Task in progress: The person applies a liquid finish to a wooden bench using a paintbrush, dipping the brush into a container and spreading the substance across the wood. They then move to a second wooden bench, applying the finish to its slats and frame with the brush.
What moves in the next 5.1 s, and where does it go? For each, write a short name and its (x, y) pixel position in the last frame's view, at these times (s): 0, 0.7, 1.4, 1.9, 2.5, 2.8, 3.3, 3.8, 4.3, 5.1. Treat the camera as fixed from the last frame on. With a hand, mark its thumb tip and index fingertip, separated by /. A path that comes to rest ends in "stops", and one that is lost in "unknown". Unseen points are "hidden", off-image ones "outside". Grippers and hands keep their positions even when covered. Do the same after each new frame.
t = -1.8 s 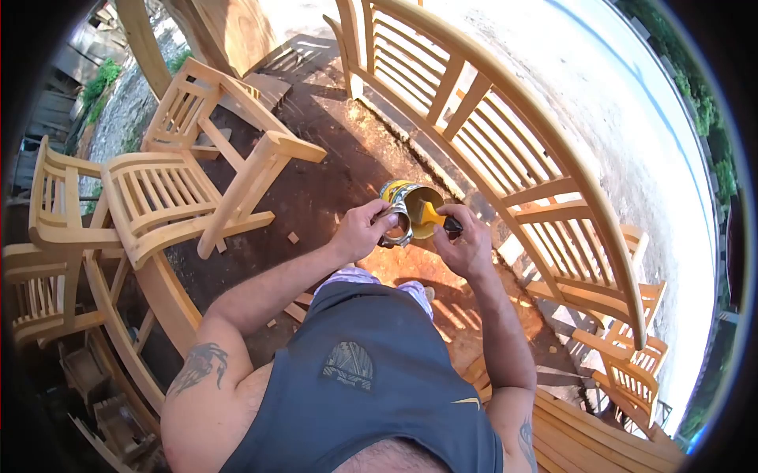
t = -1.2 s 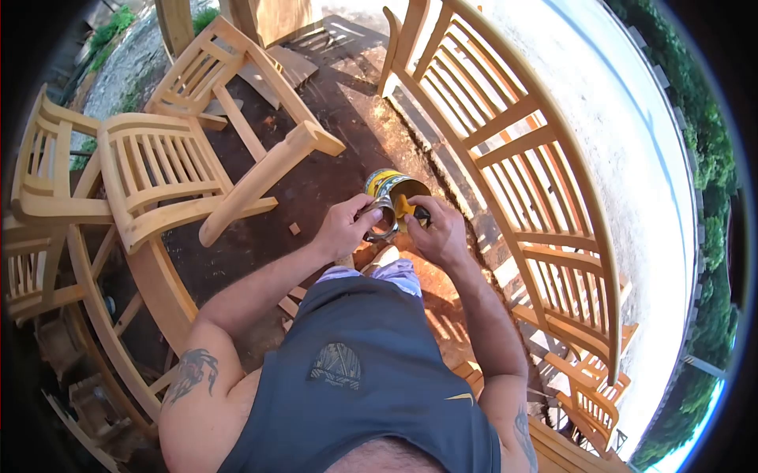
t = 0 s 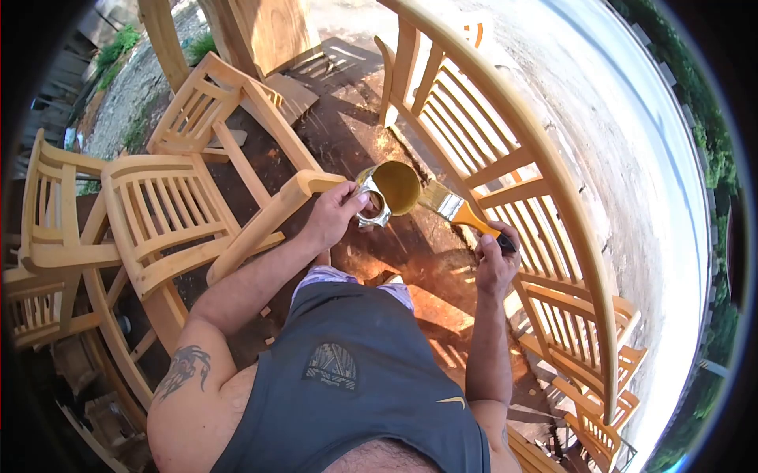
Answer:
yellow paint can with metal handle: (388, 190) (328, 126) (323, 148) (322, 149) (319, 139) (318, 140) stops
paintbrush with yellow handle: (463, 214) (417, 156) (416, 129) (402, 85) (427, 56) (414, 65) (401, 51) (430, 59) (411, 54) (468, 124)
left hand: (363, 197)/(369, 199) (313, 132)/(318, 134) (311, 157)/(314, 159) (306, 160)/(310, 162) (306, 152)/(310, 151) (306, 154)/(309, 154) (306, 160)/(310, 160) stops
right hand: (487, 236)/(490, 224) (433, 183)/(435, 170) (407, 148)/(409, 140) (389, 99)/(396, 93) (414, 64)/(424, 63) (402, 78)/(411, 76) (391, 64)/(400, 63) (421, 72)/(429, 69) (403, 60)/(411, 58) (460, 128)/(465, 126)

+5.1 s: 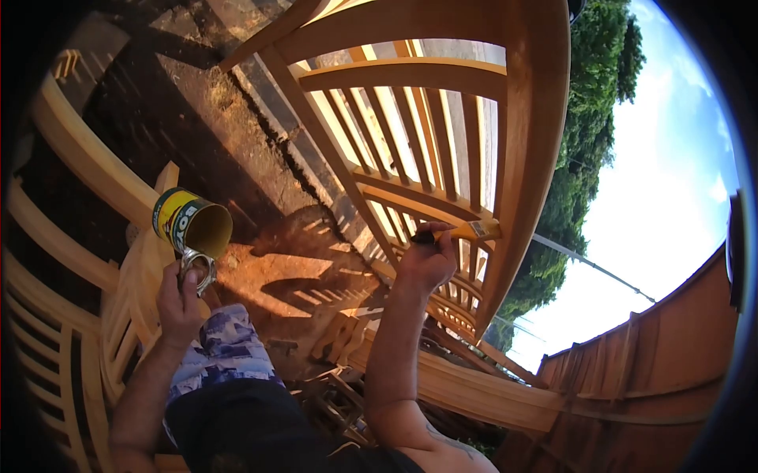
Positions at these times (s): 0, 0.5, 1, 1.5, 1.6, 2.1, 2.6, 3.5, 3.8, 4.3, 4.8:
paintbrush with yellow handle: (462, 232) (479, 190) (459, 269) (457, 177) (478, 209) (465, 256) (482, 174) (511, 196) (498, 270) (483, 221) (473, 277)
right hand: (449, 232)/(452, 225) (459, 205)/(467, 196) (451, 263)/(453, 259) (439, 202)/(451, 192) (461, 224)/(470, 215) (461, 253)/(463, 248) (466, 200)/(468, 188) (511, 231)/(496, 216) (496, 288)/(492, 280) (479, 236)/(474, 231) (462, 280)/(469, 279)

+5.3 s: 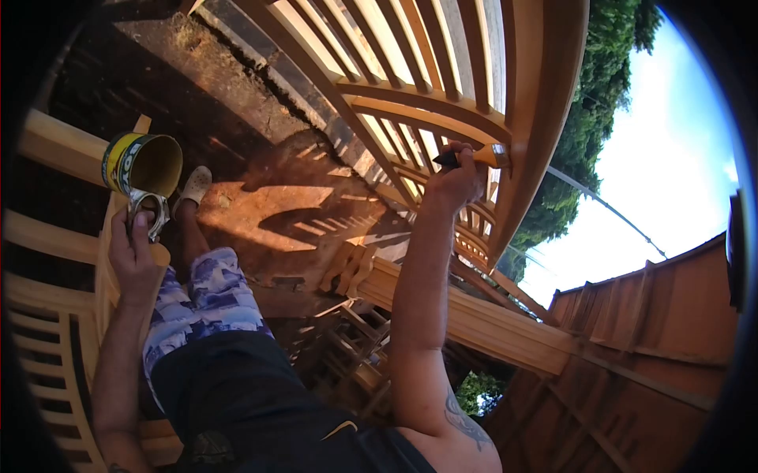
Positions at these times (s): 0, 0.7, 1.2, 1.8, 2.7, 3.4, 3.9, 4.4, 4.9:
yellow paint can with metal handle: (142, 168) (144, 168) (145, 168) (150, 167) (262, 177) (262, 197) (277, 213) (323, 226) (316, 207)
paintbrush with yellow handle: (477, 156) (479, 209) (484, 180) (489, 205) (318, 194) (311, 201) (314, 224) (373, 241) (434, 219)
left hand: (139, 218)/(143, 208) (139, 217)/(143, 208) (139, 217)/(143, 208) (144, 214)/(146, 205) (257, 216)/(254, 206) (263, 236)/(256, 227) (270, 251)/(265, 238) (298, 262)/(295, 250) (305, 230)/(303, 224)
right hand: (468, 152)/(471, 149) (463, 210)/(470, 209) (477, 170)/(479, 173) (480, 207)/(488, 206) (351, 230)/(345, 199) (336, 220)/(326, 200) (345, 227)/(332, 215) (398, 269)/(381, 250) (421, 235)/(424, 217)

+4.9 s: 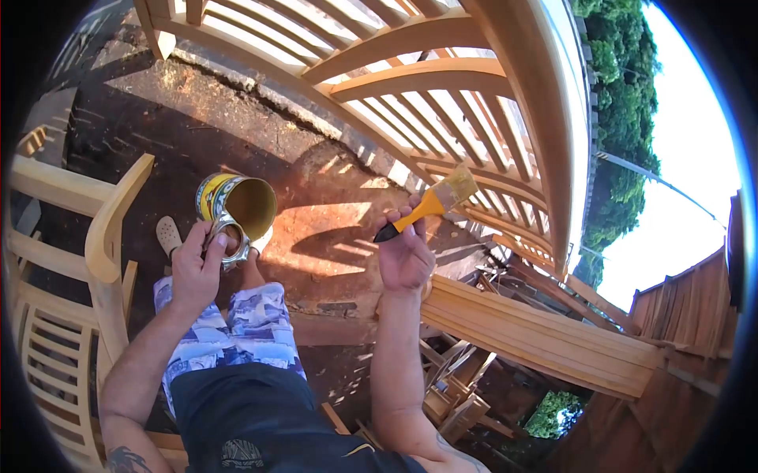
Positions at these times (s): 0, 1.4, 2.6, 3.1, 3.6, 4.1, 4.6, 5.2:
yellow paint can with metal handle: (236, 208) (223, 211) (230, 206) (192, 209) (170, 221) (168, 224) (153, 230) (136, 229)
paintbrush with yellow handle: (429, 203) (498, 214) (521, 235) (459, 108) (481, 102) (530, 204) (296, 0) (496, 143)
left hand: (220, 238)/(223, 231) (209, 243)/(214, 235) (218, 236)/(221, 228) (185, 245)/(191, 235) (164, 259)/(169, 249) (162, 262)/(167, 255) (148, 268)/(154, 258) (137, 272)/(139, 262)
right hand: (408, 231)/(414, 203) (482, 209)/(492, 201) (509, 233)/(516, 227) (433, 97)/(440, 96) (442, 145)/(448, 125) (504, 189)/(509, 197) (269, 75)/(283, 48) (463, 131)/(473, 135)

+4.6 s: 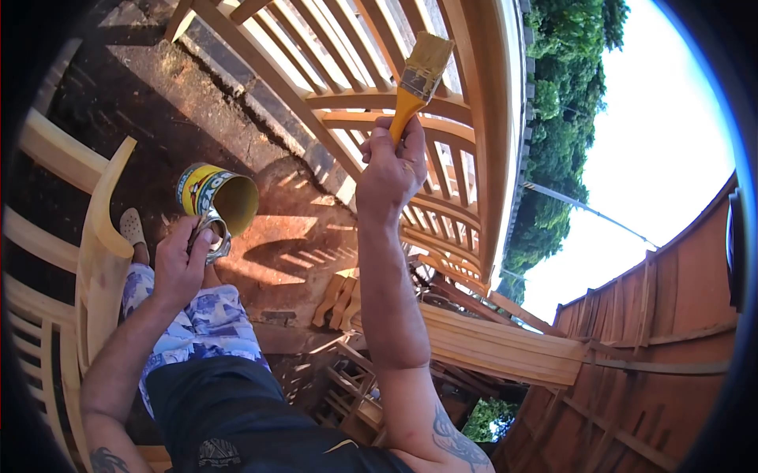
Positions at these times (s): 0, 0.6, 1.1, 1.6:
yellow paint can with metal handle: (217, 200) (205, 195) (236, 215) (319, 238)
paintbrush with yellow handle: (411, 96) (459, 179) (454, 155) (467, 242)
left hand: (206, 233)/(209, 226) (197, 234)/(198, 226) (222, 249)/(223, 239) (308, 260)/(307, 253)
right hand: (386, 129)/(393, 115) (441, 170)/(446, 173) (434, 170)/(440, 159) (455, 247)/(460, 243)

